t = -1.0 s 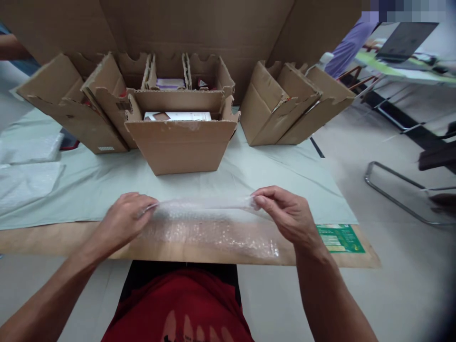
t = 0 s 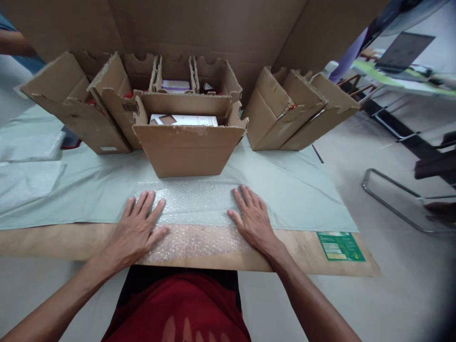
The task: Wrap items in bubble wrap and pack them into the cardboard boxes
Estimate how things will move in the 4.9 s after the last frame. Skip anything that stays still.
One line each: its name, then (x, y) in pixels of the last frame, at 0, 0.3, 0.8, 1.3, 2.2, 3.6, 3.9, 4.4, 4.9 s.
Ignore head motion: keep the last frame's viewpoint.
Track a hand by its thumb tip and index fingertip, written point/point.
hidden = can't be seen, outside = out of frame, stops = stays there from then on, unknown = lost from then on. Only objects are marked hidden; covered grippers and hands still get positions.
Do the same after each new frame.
long bubble wrap sheet: (194, 220) (191, 220) (189, 221) (195, 220) (194, 203) (188, 246) (205, 260) (195, 235) (191, 218)
left hand: (166, 225)/(164, 200) (170, 234)/(174, 211) (163, 264)/(175, 231) (142, 233)/(148, 226) (141, 202)/(140, 198) (133, 191)/(138, 184) (187, 182)/(194, 179) (171, 271)/(191, 237) (179, 252)/(186, 237)
right hand: (229, 208)/(233, 189) (230, 214)/(227, 197) (253, 242)/(244, 240) (265, 255)/(258, 228) (257, 229)/(253, 202) (228, 278)/(220, 245) (228, 319)/(220, 293) (235, 283)/(211, 258) (211, 261)/(206, 235)

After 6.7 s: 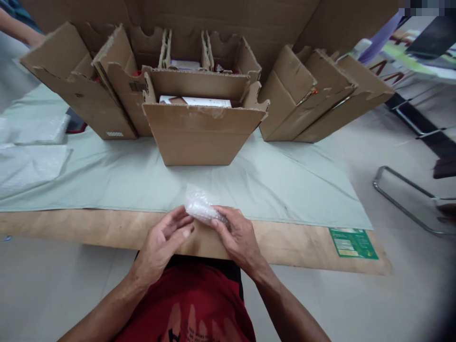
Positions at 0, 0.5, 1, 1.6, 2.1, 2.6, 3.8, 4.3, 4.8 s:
long bubble wrap sheet: (202, 207) (216, 234) (241, 196) (259, 94) hidden hidden hidden (269, 165) (286, 185)
cardboard box with white carton: (202, 125) (202, 125) (202, 125) (202, 125) (202, 125) (202, 125) (230, 161) (235, 160) (266, 165)
left hand: (189, 224)/(188, 207) (212, 241)/(219, 226) (196, 222)/(201, 198) (187, 204)/(195, 201) (188, 205)/(195, 202) (161, 192)/(166, 183) (185, 182)/(175, 167) (193, 188)/(182, 164) (205, 182)/(199, 154)
right hand: (212, 218)/(208, 208) (212, 249)/(212, 210) (266, 196)/(263, 189) (270, 88)/(275, 73) (243, 104)/(243, 100) (272, 76)/(267, 86) (265, 184)/(264, 176) (258, 196)/(261, 182) (260, 229)/(280, 211)

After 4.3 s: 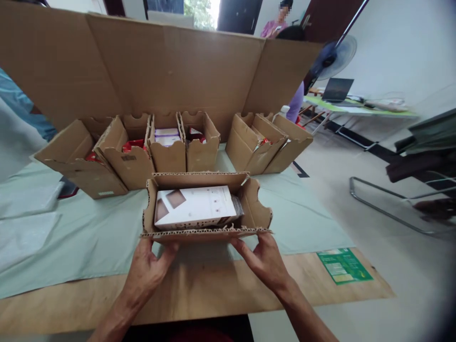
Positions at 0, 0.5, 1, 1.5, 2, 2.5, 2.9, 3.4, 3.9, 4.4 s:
long bubble wrap sheet: (237, 207) (257, 221) (263, 230) (269, 204) hidden hidden hidden hidden hidden hidden
cardboard box with white carton: (205, 211) (230, 210) (253, 206) (257, 182) (250, 168) (232, 144) stops
cardboard box with dark red packets: (201, 144) (201, 144) (201, 144) (201, 144) (201, 144) (201, 144) (201, 144) (200, 146) (248, 221) (253, 221)
left hand: (176, 238)/(165, 215) (188, 228)/(181, 202) (218, 228)/(210, 199) (236, 229)/(233, 196) (235, 223)/(229, 190) (233, 221)/(231, 194) (233, 221)/(231, 196) (226, 213)/(225, 194) (179, 232)/(175, 213) (197, 264)/(189, 235)
right hand: (235, 237)/(235, 222) (246, 270)/(258, 247) (261, 244)/(260, 231) (263, 215)/(265, 206) (250, 197)/(255, 187) (235, 184)/(234, 177) (225, 174)/(222, 163) (201, 149)/(199, 144) (291, 241)/(282, 237) (270, 251)/(266, 241)

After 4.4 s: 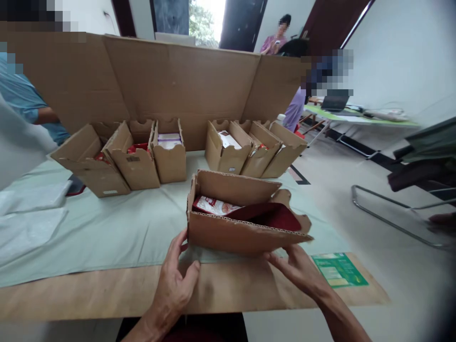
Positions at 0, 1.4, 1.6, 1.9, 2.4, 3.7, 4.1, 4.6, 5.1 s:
cardboard box with dark red packets: (244, 217) (193, 175) (188, 181) stops
small bubble wrap sheet: hidden outside (63, 236) (172, 257) (185, 253) (195, 258) (195, 256) (200, 246) (199, 244)
left hand: (193, 260)/(186, 232) outside (15, 216)/(20, 218) (145, 216)/(148, 215) (173, 245)/(174, 235) (184, 256)/(186, 234) (175, 270)/(179, 246) (165, 284)/(172, 253) (170, 249)/(170, 237)
right hand: (263, 249)/(260, 241) (215, 204)/(216, 197) (219, 206)/(218, 200) (205, 242)/(200, 233) (179, 251)/(200, 252) (202, 256)/(196, 239) (240, 280)/(220, 274) (238, 250)/(234, 258) (228, 244)/(226, 231)

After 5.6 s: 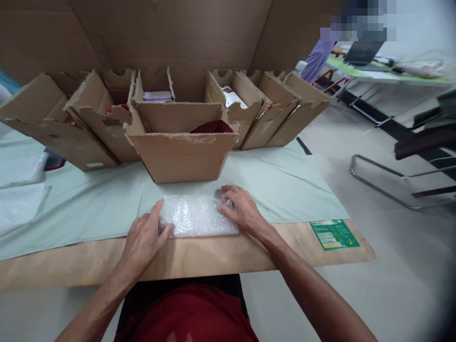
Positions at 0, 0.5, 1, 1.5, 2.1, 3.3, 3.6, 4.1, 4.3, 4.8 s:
cardboard box with dark red packets: (185, 147) (185, 147) (185, 147) (185, 147) (185, 147) (185, 147) (185, 147) (185, 147) (192, 134) (193, 134)
small bubble wrap sheet: (198, 217) (201, 241) (200, 239) (201, 227) (200, 223) (205, 236) (204, 238) (244, 179) (270, 60) (203, 112)
left hand: (166, 221)/(162, 200) (181, 204)/(193, 193) (189, 273)/(202, 267) (187, 243)/(190, 231) (174, 234)/(172, 221) (207, 258)/(206, 230) (200, 252)/(208, 240) (149, 174)/(159, 148) (157, 142)/(166, 139) (159, 149)/(168, 148)
right hand: (220, 205)/(222, 201) (223, 265)/(213, 246) (222, 269)/(218, 245) (211, 240)/(207, 221) (210, 239)/(199, 233) (212, 228)/(214, 222) (218, 237)/(212, 215) (258, 176)/(256, 169) (268, 81)/(284, 58) (219, 108)/(216, 107)

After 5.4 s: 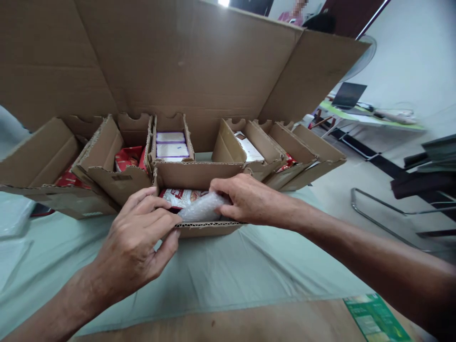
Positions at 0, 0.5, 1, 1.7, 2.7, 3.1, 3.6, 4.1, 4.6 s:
cardboard box with dark red packets: (202, 201) (201, 202) (203, 206) (203, 211) (208, 226) (176, 259) (257, 292) (243, 240) (243, 211)
small bubble wrap sheet: (202, 208) (201, 213) (207, 211) (220, 207) (241, 211) (252, 254) (262, 293) (234, 251) (236, 215)
left hand: (174, 225)/(181, 227) (173, 228)/(181, 230) (173, 222)/(182, 215) (152, 239)/(133, 200) (129, 278)/(123, 224) (92, 301)/(98, 241) (194, 248)/(192, 214) (225, 290)/(204, 242) (223, 243)/(211, 210)

